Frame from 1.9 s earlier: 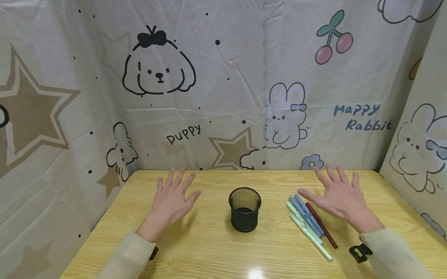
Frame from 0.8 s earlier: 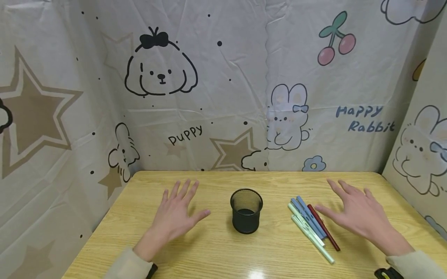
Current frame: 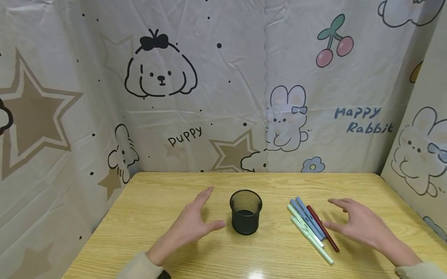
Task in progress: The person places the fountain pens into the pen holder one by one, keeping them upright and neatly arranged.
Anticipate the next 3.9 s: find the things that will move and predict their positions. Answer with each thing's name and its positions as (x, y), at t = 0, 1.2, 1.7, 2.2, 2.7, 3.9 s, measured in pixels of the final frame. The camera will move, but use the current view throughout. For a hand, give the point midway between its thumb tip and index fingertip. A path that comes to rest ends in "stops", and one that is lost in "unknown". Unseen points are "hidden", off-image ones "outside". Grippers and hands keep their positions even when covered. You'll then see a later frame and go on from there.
dark red fountain pen: (323, 228) (323, 228) (324, 228) (327, 227) (331, 228) (333, 228)
left hand: (220, 201) (239, 202) (242, 201) (244, 204) (244, 204) (242, 207)
right hand: (322, 209) (323, 226) (323, 229) (325, 227) stops

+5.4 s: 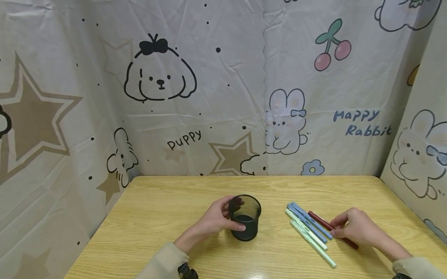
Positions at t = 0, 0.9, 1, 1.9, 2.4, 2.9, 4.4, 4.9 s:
dark red fountain pen: (333, 229) (337, 228) (337, 228) (325, 219) (312, 214) (303, 211) (275, 196) (267, 189)
right hand: (326, 227) (331, 224) (330, 223) (318, 217) (306, 213) (298, 210) (271, 197) (262, 190)

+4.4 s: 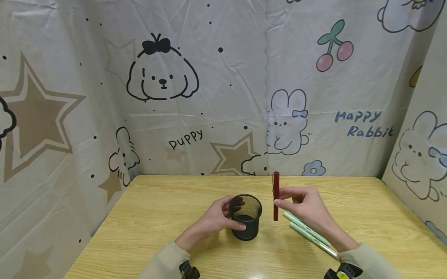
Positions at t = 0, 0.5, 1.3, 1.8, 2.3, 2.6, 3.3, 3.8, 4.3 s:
dark red fountain pen: (276, 196) (268, 189) (255, 188) (249, 191) (244, 195) (244, 196) (243, 199) (242, 200) (241, 208)
right hand: (272, 197) (263, 190) (251, 191) (246, 192) (241, 195) (241, 196) (240, 199) (240, 200) (254, 194)

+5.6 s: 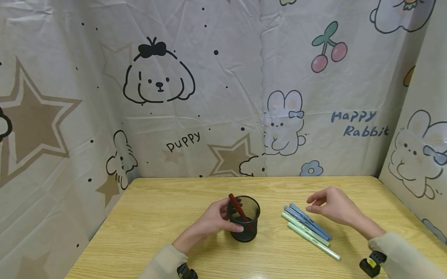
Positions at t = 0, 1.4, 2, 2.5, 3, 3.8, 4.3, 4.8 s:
blue fountain pen: (311, 221) (311, 220) (318, 222) (320, 223) stops
right hand: (304, 204) (306, 217) (312, 219) stops

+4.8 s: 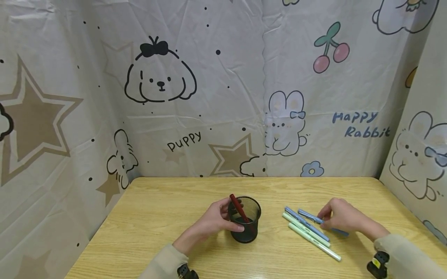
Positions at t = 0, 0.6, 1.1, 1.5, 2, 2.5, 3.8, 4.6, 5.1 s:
blue fountain pen: (323, 222) (325, 220) (324, 218) (322, 217) (319, 215) (316, 215) (304, 212) (288, 205) (278, 197)
right hand: (315, 221) (317, 219) (317, 216) (316, 215) (313, 213) (310, 211) (298, 208) (283, 205) (274, 199)

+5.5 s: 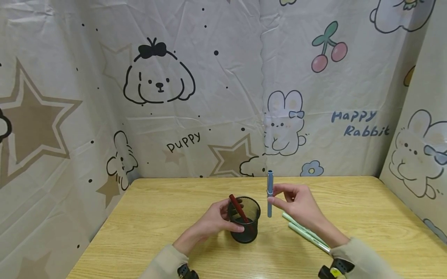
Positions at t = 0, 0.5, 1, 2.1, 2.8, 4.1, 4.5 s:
blue fountain pen: (270, 194) (263, 190) (255, 191) (250, 199) (246, 206) (240, 211) (240, 211)
right hand: (266, 195) (259, 192) (252, 193) (247, 198) (246, 199) (295, 205) (301, 211)

